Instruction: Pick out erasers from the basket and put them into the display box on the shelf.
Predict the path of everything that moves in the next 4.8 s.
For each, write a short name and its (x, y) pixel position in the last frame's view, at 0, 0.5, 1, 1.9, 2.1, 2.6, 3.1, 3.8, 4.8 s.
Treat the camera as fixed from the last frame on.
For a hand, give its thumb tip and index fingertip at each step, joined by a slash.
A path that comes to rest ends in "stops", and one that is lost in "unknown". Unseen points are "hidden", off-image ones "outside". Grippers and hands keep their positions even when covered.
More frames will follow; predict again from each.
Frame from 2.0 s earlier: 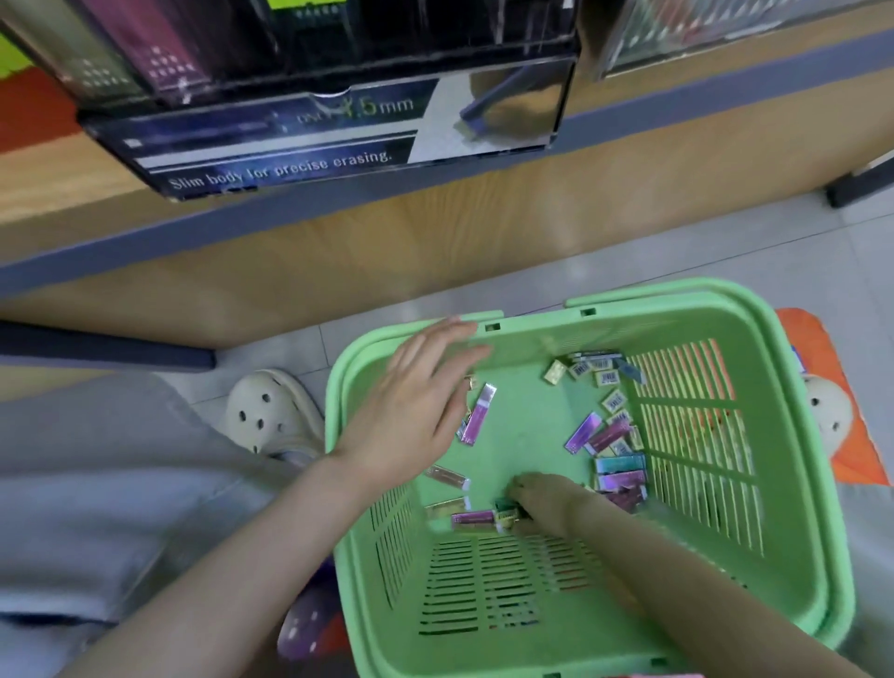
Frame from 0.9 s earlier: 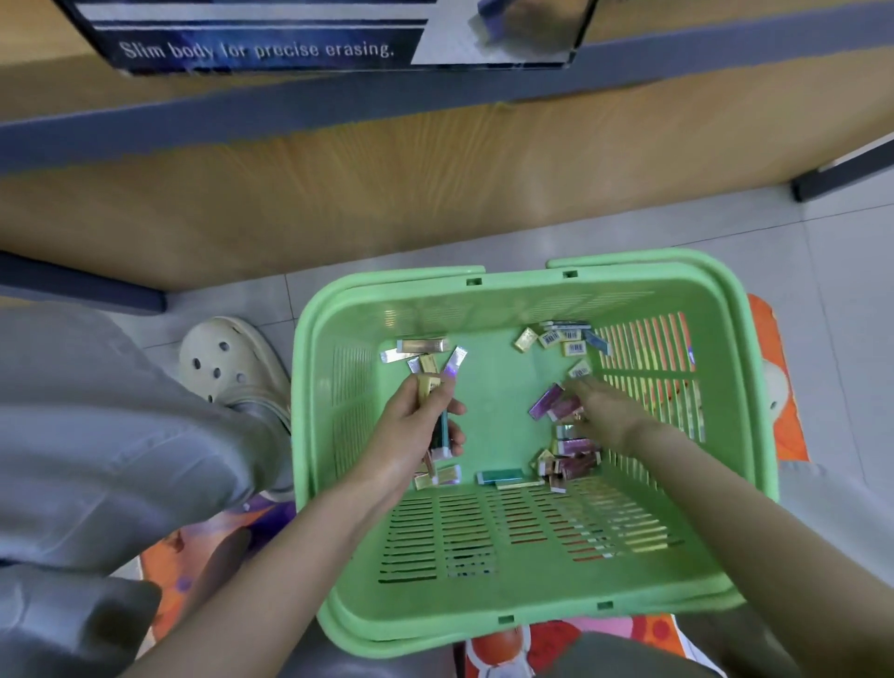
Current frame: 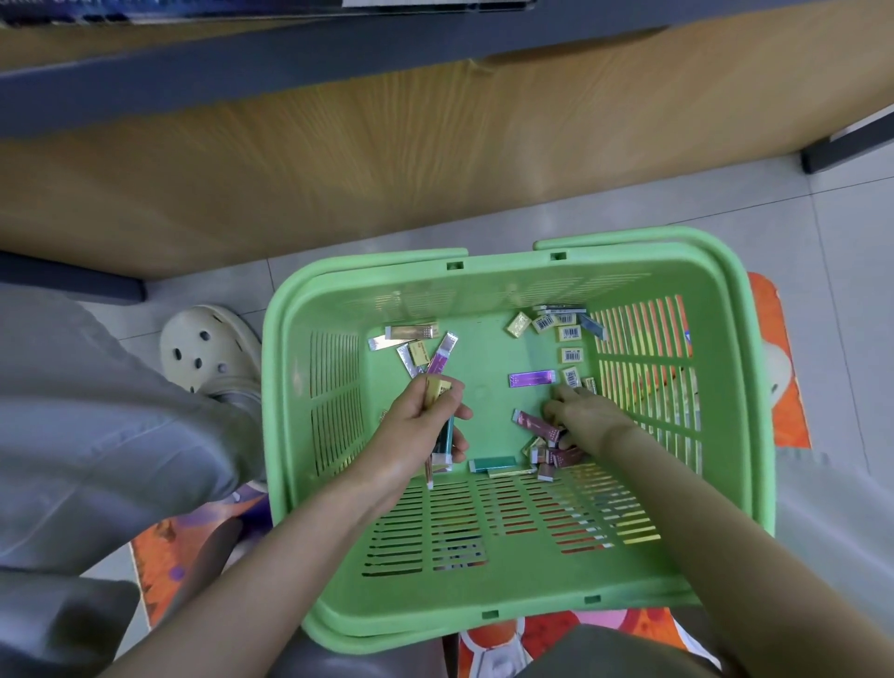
small yellow eraser: hidden (515, 370) (477, 381) hidden hidden outside outside hidden hidden
navy slim eraser: hidden (525, 402) (482, 425) hidden hidden outside (802, 14) outside hidden
small yellow eraser: (437, 390) (425, 387) (389, 352) hidden hidden outside outside outside hidden
teal slim eraser: (443, 439) (441, 434) (450, 425) hidden (216, 30) (493, 66) (543, 94) (511, 31) hidden
bronze slim eraser: (427, 470) (430, 464) (432, 466) (4, 326) (183, 225) (409, 200) (439, 228) (425, 176) hidden
left hand: (458, 388)/(469, 388) (450, 381)/(453, 392) (457, 369)/(487, 379) unknown
right hand: (567, 426)/(545, 407) (506, 379)/(505, 367) (475, 384)/(471, 372) unknown

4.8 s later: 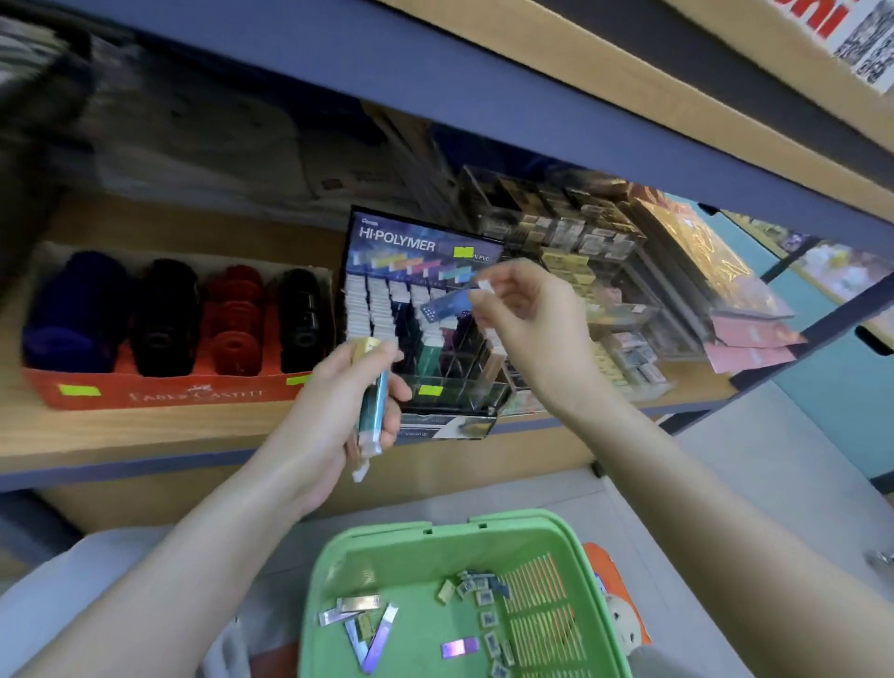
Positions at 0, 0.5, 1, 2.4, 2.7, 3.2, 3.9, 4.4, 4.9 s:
navy slim eraser: (453, 303) (401, 301) hidden hidden hidden hidden hidden hidden hidden
small yellow eraser: (365, 348) (312, 322) (354, 321) (611, 373) hidden hidden hidden hidden hidden
teal slim eraser: (373, 410) (324, 378) (333, 381) (489, 451) (495, 454) (475, 432) (465, 433) (454, 416) (467, 401)
bronze slim eraser: hidden hidden hidden hidden hidden (509, 448) (548, 385) (506, 355) (491, 367)
bronze slim eraser: (360, 464) (310, 440) (291, 435) (460, 498) (468, 497) (475, 477) (427, 502) (401, 490) (399, 482)
left hand: (396, 341)/(408, 355) (324, 322)/(352, 362) (356, 313)/(363, 319) (514, 423)/(516, 407) (519, 426)/(525, 423) (506, 414)/(517, 419) (483, 426)/(478, 435) (456, 410)/(467, 419) (468, 392)/(469, 407)
right hand: (474, 290)/(474, 285) (422, 290)/(409, 285) (404, 270)/(393, 281) (630, 376)/(608, 367) (608, 371)/(609, 367) (582, 384)/(578, 396) (565, 378)/(567, 380) (517, 336)/(513, 329) (498, 365)/(497, 353)

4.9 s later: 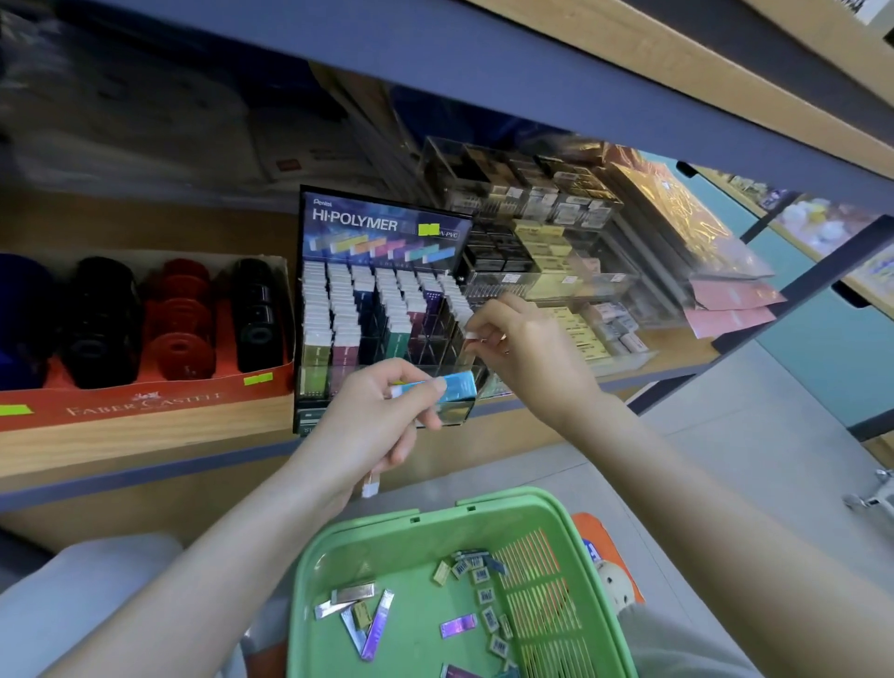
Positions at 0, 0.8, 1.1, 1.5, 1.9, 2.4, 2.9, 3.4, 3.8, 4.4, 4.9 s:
teal slim eraser: (439, 389) (493, 350) (432, 327) (404, 348) (398, 353) (398, 353) (398, 353) (398, 353) (398, 353) (398, 353) hidden
bronze slim eraser: (372, 479) (369, 398) (359, 380) (334, 356) (354, 378) (461, 383) (480, 343) (472, 357) (466, 356) (466, 356) hidden
left hand: (439, 379)/(441, 395) (374, 395)/(372, 347) (354, 348)/(375, 321) (315, 319)/(327, 330) (369, 380)/(351, 369) (438, 368)/(444, 345) (401, 377)/(406, 336) (401, 376)/(410, 330) (398, 491)/(406, 471) (332, 561)/(331, 509) (338, 560)/(332, 517)
right hand: (473, 347)/(471, 335) (469, 367)/(491, 339) (433, 308)/(435, 316) (396, 345)/(403, 328) (414, 361)/(390, 340) (438, 406)/(448, 370) (489, 320)/(494, 312) (473, 346)/(481, 340) (502, 455)/(499, 440) outside/(387, 653) outside

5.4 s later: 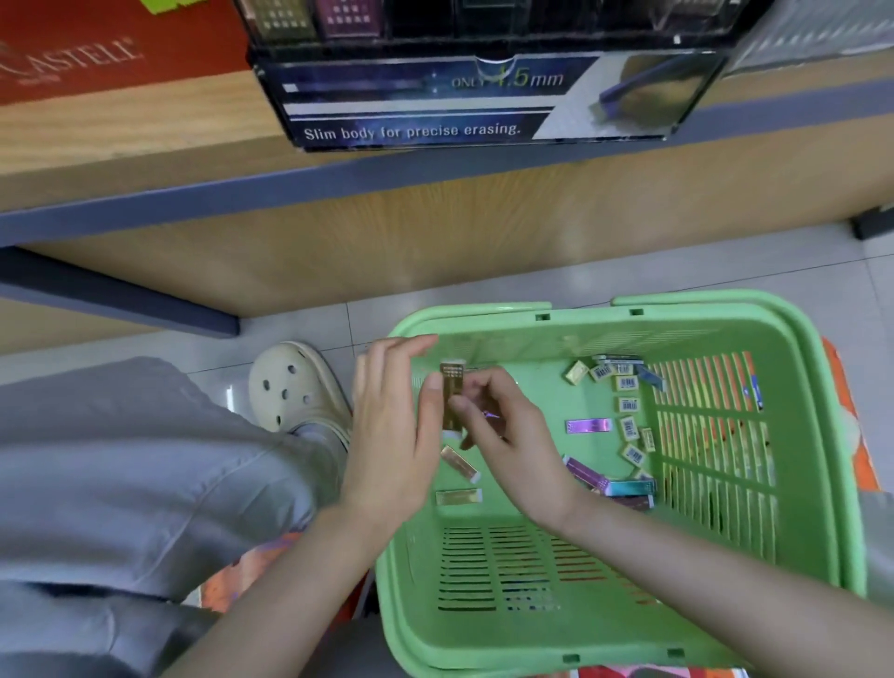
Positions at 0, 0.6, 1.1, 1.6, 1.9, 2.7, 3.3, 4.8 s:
pink slim eraser: (587, 474) (587, 474) (587, 474) (587, 474) (587, 474) (587, 474) hidden (525, 408)
bunch of gold, blue and yellow erasers: (453, 396) (501, 392) (523, 405) (516, 405) (506, 395) (534, 398) (528, 425) (512, 411)
left hand: (436, 368)/(441, 338) (520, 388)/(527, 377) (542, 404)/(551, 403) (534, 407)/(540, 399) (522, 392)/(523, 392) (553, 382)/(555, 386) (551, 396)/(547, 403) (550, 418)/(548, 409)
right hand: (452, 400)/(454, 398) (602, 407)/(629, 381) (571, 363)/(621, 369) (596, 358)/(602, 365) (580, 375)/(582, 372) (584, 378)/(574, 366) (590, 460)/(583, 430) (594, 498)/(577, 483)

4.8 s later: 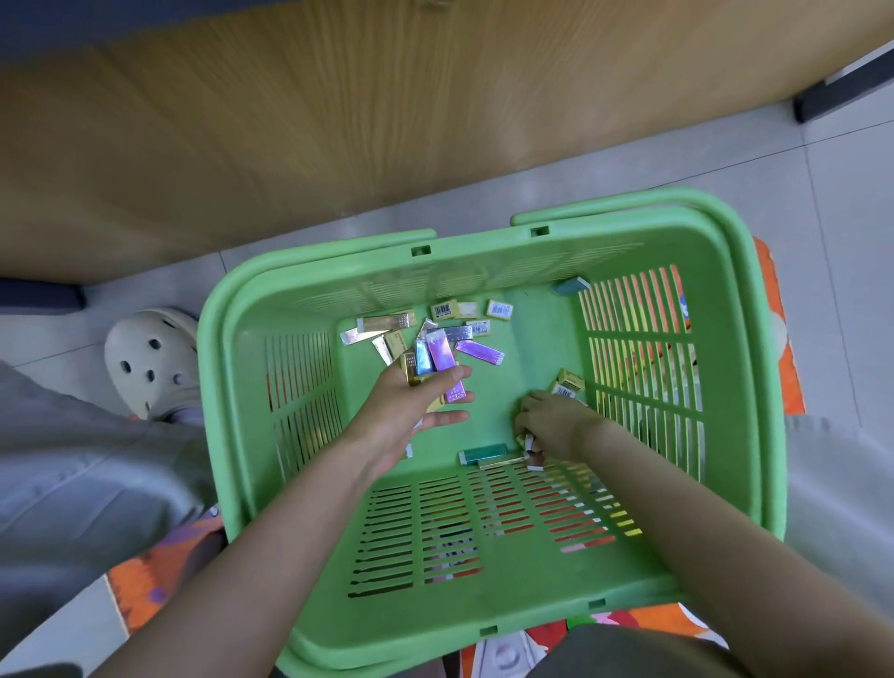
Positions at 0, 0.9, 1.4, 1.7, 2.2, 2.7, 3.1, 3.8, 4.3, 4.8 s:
small yellow eraser: hidden (552, 318) hidden hidden hidden hidden outside hidden hidden hidden
pink slim eraser: (443, 356) (472, 301) (538, 34) hidden hidden hidden hidden hidden hidden hidden
bunch of gold, blue and yellow erasers: (419, 366) (417, 327) hidden hidden hidden hidden hidden hidden hidden hidden
left hand: (463, 369)/(461, 359) (524, 348)/(507, 354) unknown
right hand: (530, 437)/(513, 423) (501, 382)/(537, 301) unknown

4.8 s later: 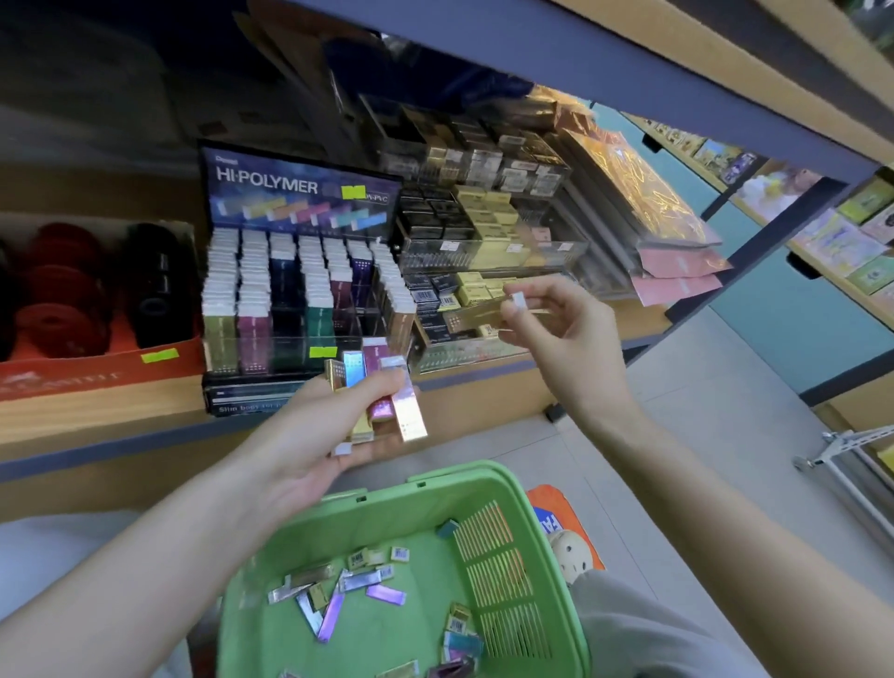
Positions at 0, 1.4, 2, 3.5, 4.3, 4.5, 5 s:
bronze slim eraser: (405, 403) (388, 361) (387, 266) hidden (382, 332) stops
pink slim eraser: (379, 376) (287, 361) (205, 345) (269, 388) (379, 260) (354, 280) (345, 279)
bunch of gold, blue and yellow erasers: (351, 383) (252, 369) (165, 345) (233, 386) (219, 372) (208, 368) (214, 365)
left hand: (409, 376)/(409, 378) (318, 359)/(319, 365) (234, 339)/(241, 340) (295, 397)/(301, 392) (268, 362)/(280, 354) (258, 363)/(271, 364) (251, 350)/(270, 350)
right hand: (508, 301)/(503, 290) (367, 366)/(375, 360) (389, 242)/(380, 243) (296, 328)/(291, 341) (402, 252)/(400, 239) (365, 265)/(358, 260) (357, 264)/(348, 259)

